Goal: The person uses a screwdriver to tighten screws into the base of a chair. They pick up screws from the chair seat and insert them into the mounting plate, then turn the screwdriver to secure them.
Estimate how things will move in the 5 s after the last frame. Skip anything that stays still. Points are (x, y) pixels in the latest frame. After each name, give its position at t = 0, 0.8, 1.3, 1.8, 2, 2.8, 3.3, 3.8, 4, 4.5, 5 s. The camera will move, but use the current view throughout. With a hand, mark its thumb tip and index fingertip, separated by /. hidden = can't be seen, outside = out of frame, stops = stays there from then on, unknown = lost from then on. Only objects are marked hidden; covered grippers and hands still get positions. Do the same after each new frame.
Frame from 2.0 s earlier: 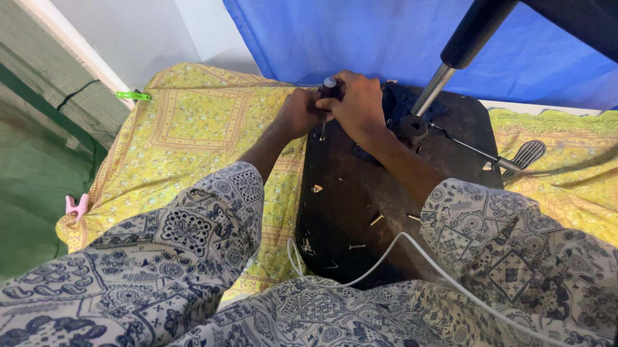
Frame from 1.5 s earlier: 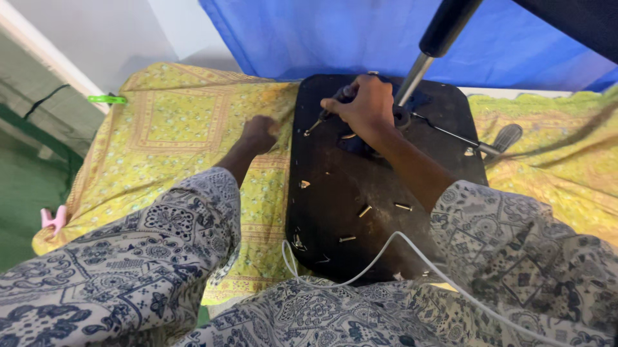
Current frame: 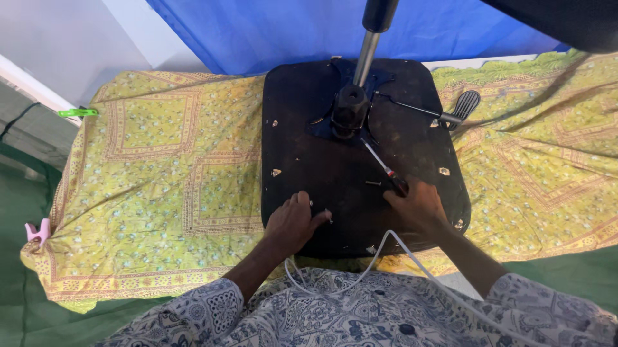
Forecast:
screwdriver with black and red handle: (388, 171) (350, 176) (364, 153) (384, 142) (390, 142) (390, 142) (378, 133) (392, 134) (378, 146) stops
chair base with gas cylinder and mounting plate: (354, 93) (354, 93) (354, 93) (354, 93) (323, 96) (320, 102) (326, 113) (330, 114) (330, 114) (333, 118) (333, 118)
brass screw: (330, 217) (328, 191) hidden hidden hidden hidden hidden hidden hidden hidden hidden
brass screw: (329, 217) (324, 187) hidden hidden hidden hidden hidden hidden hidden hidden hidden
brass screw: (373, 183) (373, 183) (354, 163) (371, 160) (371, 160) (371, 160) hidden hidden hidden hidden hidden
left hand: (327, 216)/(305, 209) (330, 194)/(319, 186) (352, 170)/(349, 158) (316, 121)/(286, 98) (323, 129)/(310, 92) (334, 133)/(315, 110) (344, 147)/(321, 125) (294, 171)/(297, 151) (296, 172)/(299, 152) (303, 181)/(305, 160) (303, 179)/(304, 160)
right hand: (387, 194)/(404, 193) (352, 193)/(359, 176) (361, 170)/(373, 166) (363, 170)/(393, 164) (367, 165)/(395, 163) (377, 166)/(395, 157) (364, 152)/(385, 153) (388, 159)/(395, 150) (376, 171)/(389, 155) (373, 173)/(381, 160) (373, 175)/(382, 163)

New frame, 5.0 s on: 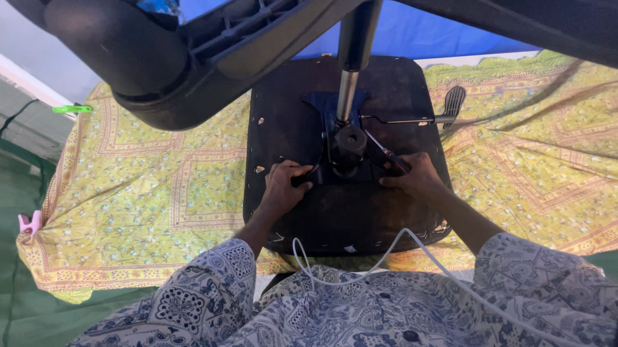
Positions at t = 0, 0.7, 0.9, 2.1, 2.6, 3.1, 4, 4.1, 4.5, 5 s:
left hand: (309, 186)/(310, 167) (307, 182)/(311, 165) (305, 181)/(308, 162) (301, 181)/(306, 163) (305, 177)/(307, 161) (307, 181)/(309, 163) (303, 180)/(302, 160) (303, 180)/(301, 159) (302, 181)/(302, 161) (303, 180)/(297, 154)
right hand: (382, 184)/(391, 171) (383, 181)/(389, 168) (382, 180)/(390, 167) (379, 183)/(389, 163) (382, 172)/(397, 159) (385, 178)/(388, 165) stops

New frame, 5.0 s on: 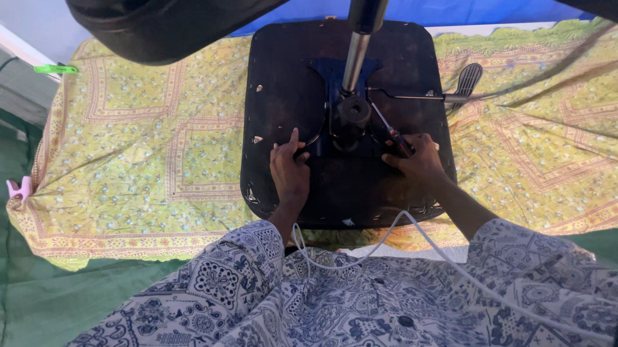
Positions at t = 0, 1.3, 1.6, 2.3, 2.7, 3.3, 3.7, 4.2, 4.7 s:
screwdriver with black and red handle: (393, 132) (393, 136) (389, 135) (394, 137) (393, 136) (409, 142) (406, 141) (411, 128) (405, 132)
left hand: (302, 156)/(298, 129) (305, 157)/(306, 143) (301, 157)/(305, 141) (305, 156)/(307, 143) (305, 157)/(307, 143) (309, 157)/(308, 142) (309, 157)/(308, 142) (308, 157)/(310, 143) (308, 156)/(307, 139)
right hand: (385, 159)/(394, 146) (385, 160)/(395, 145) (383, 161)/(392, 144) (386, 162)/(398, 146) (387, 161)/(398, 145) (405, 162)/(418, 148) (402, 157)/(412, 153) (402, 147)/(404, 145) (394, 156)/(410, 151)

